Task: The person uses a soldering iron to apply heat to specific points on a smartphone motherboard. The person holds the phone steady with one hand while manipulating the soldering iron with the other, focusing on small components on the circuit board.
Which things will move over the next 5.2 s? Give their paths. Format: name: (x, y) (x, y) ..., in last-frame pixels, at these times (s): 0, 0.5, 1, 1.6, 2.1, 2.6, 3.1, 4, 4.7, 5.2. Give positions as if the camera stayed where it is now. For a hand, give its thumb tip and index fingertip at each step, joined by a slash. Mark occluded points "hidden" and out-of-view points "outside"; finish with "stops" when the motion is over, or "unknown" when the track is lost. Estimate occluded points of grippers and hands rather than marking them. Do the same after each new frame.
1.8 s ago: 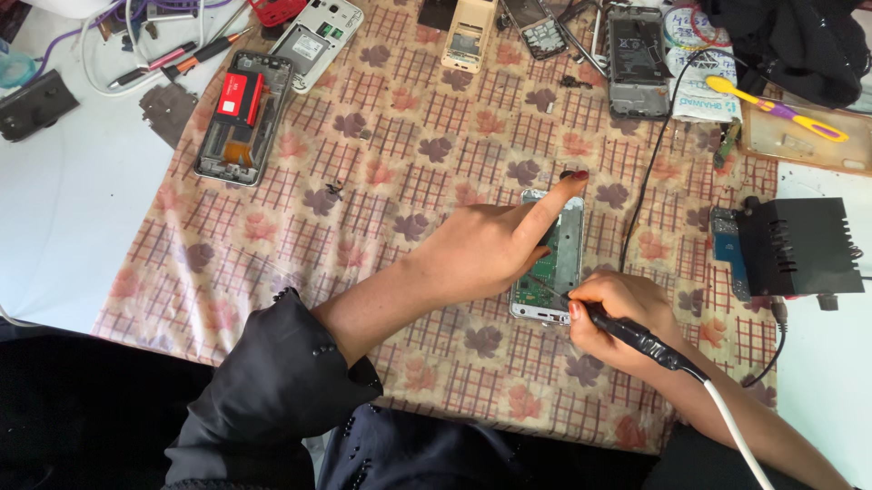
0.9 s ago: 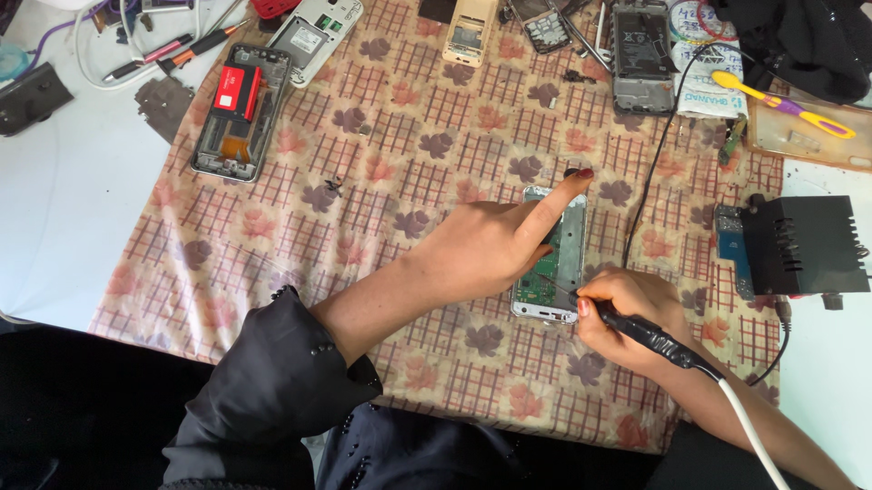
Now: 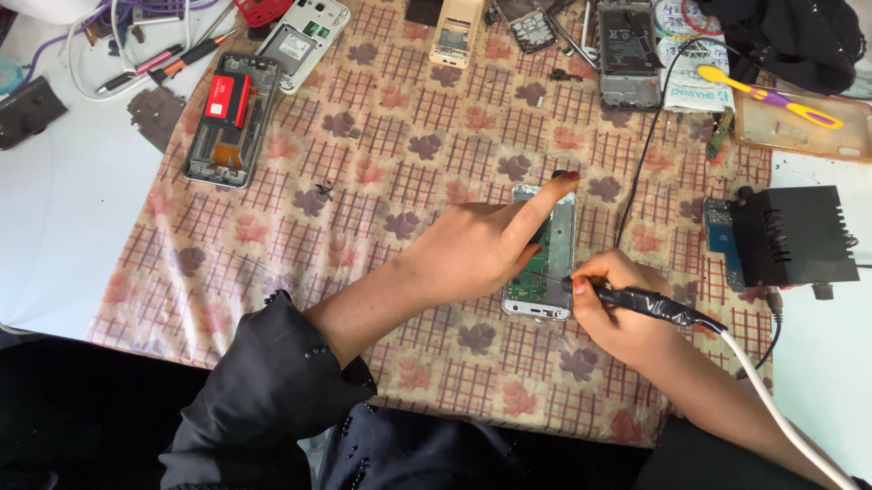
black taped soldering iron: (638, 302) (640, 312) (639, 315) (640, 310) (634, 321) (648, 300) (652, 289) (639, 303) (635, 312) (634, 316)
green and black precision screwdriver: (544, 215) (545, 218) (545, 220) (548, 223) (547, 221) (548, 223) (525, 197) (524, 202) stops
left hand: (532, 249)/(565, 171) (532, 252)/(565, 177) (534, 253)/(567, 178) (535, 244)/(574, 184) (537, 241)/(572, 180) (531, 233)/(581, 181) (524, 230)/(530, 145) stops
right hand: (574, 278)/(582, 279) (575, 287)/(583, 284) (573, 288)/(580, 285) (578, 283)/(584, 279) (574, 290)/(582, 285) (583, 278)/(592, 278) (591, 272)/(596, 275) (575, 285)/(581, 280) (571, 286)/(578, 278) (568, 290)/(575, 282)

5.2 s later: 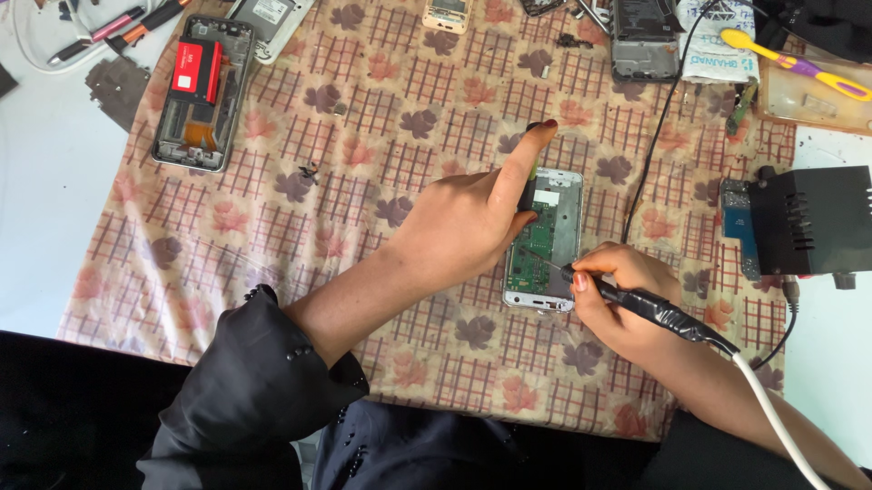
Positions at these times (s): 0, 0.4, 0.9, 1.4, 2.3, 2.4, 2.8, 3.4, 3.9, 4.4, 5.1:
black taped soldering iron: (643, 304) (643, 303) (656, 275) (656, 269) (652, 286) (650, 296) (625, 328) (664, 292) (661, 291) (653, 294) (653, 301)
left hand: (529, 218)/(537, 124) (528, 218)/(537, 124) (529, 218)/(538, 123) (529, 218)/(540, 125) (531, 219)/(541, 125) (535, 218)/(550, 132) (533, 230)/(552, 143) (534, 229)/(549, 138) stops
right hand: (573, 275)/(581, 267) (573, 274)/(581, 266) (590, 256)/(593, 253) (584, 255)/(590, 255) (582, 263)/(591, 260) (578, 269)/(587, 262) (565, 285)/(572, 277) (593, 265)/(602, 266) (590, 261)/(599, 262) (582, 263)/(594, 263) (585, 266)/(596, 268)

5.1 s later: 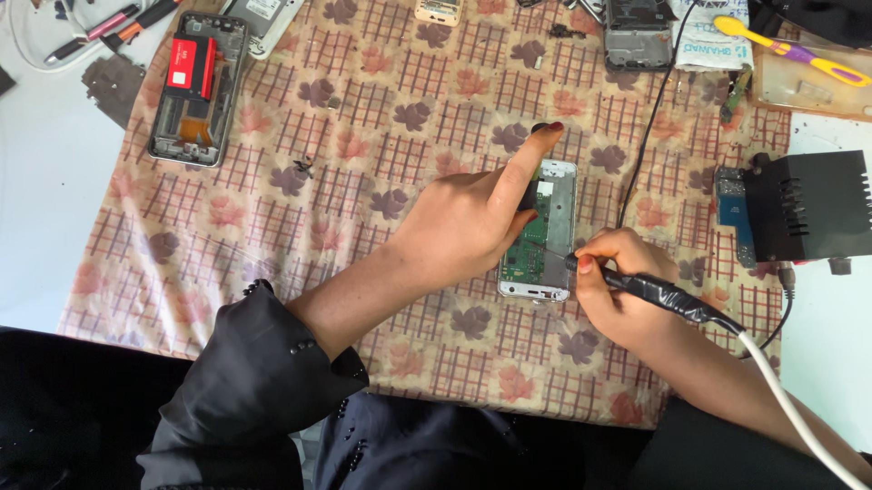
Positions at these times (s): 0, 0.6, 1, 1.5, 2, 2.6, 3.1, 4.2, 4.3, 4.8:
black taped soldering iron: (649, 290) (656, 285) (649, 290) (634, 310) (636, 312) (652, 295) (643, 300) (633, 308) stops
right hand: (581, 256)/(592, 259) (585, 257)/(594, 258) (578, 261)/(589, 261) (566, 268)/(578, 267) (570, 269)/(578, 267) (580, 262)/(590, 260) (574, 264)/(583, 263) (564, 269)/(573, 265) stops

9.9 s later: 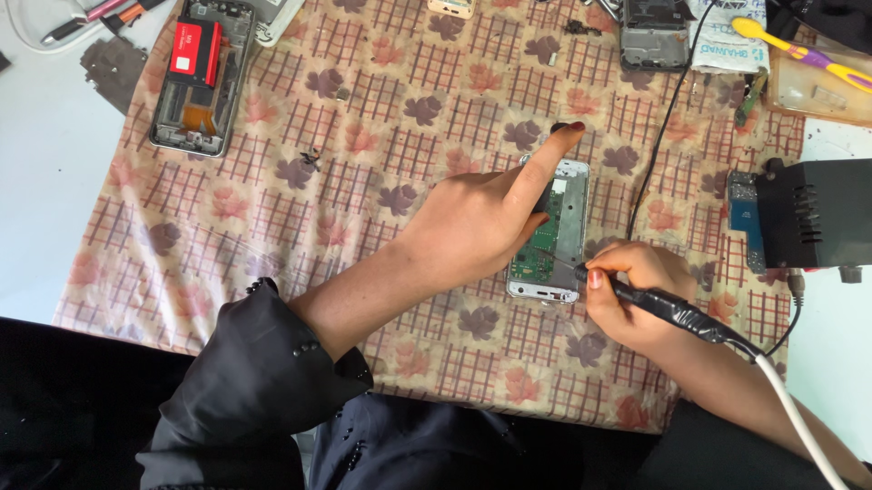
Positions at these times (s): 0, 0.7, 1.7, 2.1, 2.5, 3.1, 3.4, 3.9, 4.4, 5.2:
black taped soldering iron: (662, 305) (652, 313) (654, 310) (653, 311) (654, 311) (653, 311) (683, 284) (690, 258) (736, 260) (700, 257)
green and black precision screwdriver: (546, 186) (546, 186) (545, 187) (546, 186) (546, 186) (546, 186) (545, 185) (522, 152) (522, 162) (494, 144)
left hand: (538, 217)/(564, 124) (539, 220)/(566, 122) (539, 220)/(562, 125) (540, 219)/(563, 124) (540, 221)/(565, 123) (541, 218)/(562, 122) (540, 217)/(561, 125) (525, 189)/(510, 91) (522, 196)/(512, 110) (513, 184)/(464, 90)
right hand: (589, 267)/(599, 262) (578, 274)/(590, 270) (584, 269)/(594, 267) (582, 271)/(593, 267) (583, 270)/(593, 268) (582, 268)/(592, 267) (607, 243)/(617, 241) (618, 223)/(636, 209) (683, 242)/(714, 223) (686, 250)/(685, 237)

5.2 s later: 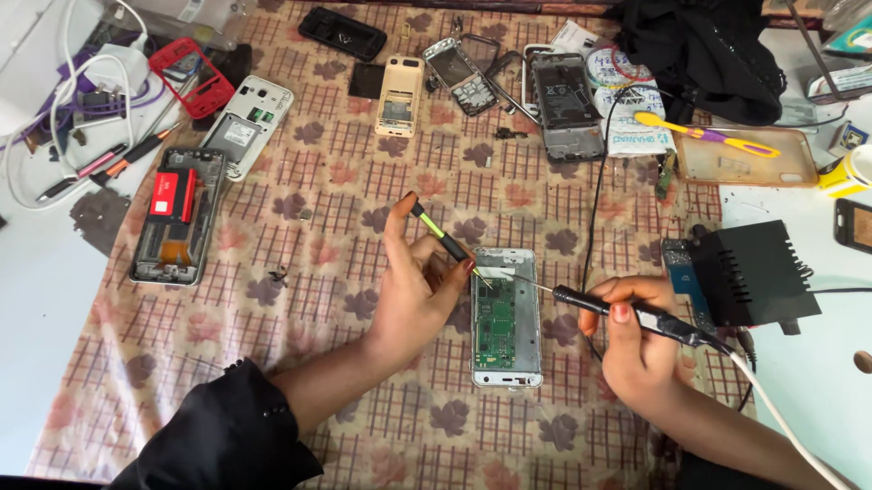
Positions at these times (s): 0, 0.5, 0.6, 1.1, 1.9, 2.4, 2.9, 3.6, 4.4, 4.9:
black taped soldering iron: (629, 313) (626, 310) (620, 310) (605, 332) (603, 322) (598, 332) (602, 329) (603, 330) (590, 351) (608, 330)
green and black precision screwdriver: (441, 237) (449, 241) (448, 241) (459, 249) (457, 246) (458, 244) (460, 245) stops
left hand: (464, 267)/(410, 198) (465, 269)/(417, 202) (464, 271)/(417, 202) (470, 278)/(434, 212) (469, 272)/(429, 207) (470, 271)/(430, 206) (471, 270)/(431, 205) (472, 271)/(432, 206) (474, 273)/(435, 209) (475, 273)/(438, 210)
right hand: (616, 308)/(615, 297) (611, 305)/(606, 298) (605, 307)/(601, 297) (577, 321)/(584, 310) (577, 317)/(584, 304) (571, 324)/(578, 311) (575, 322)/(581, 308) (577, 320)/(583, 308) (562, 339)/(573, 325) (582, 323)/(588, 308)

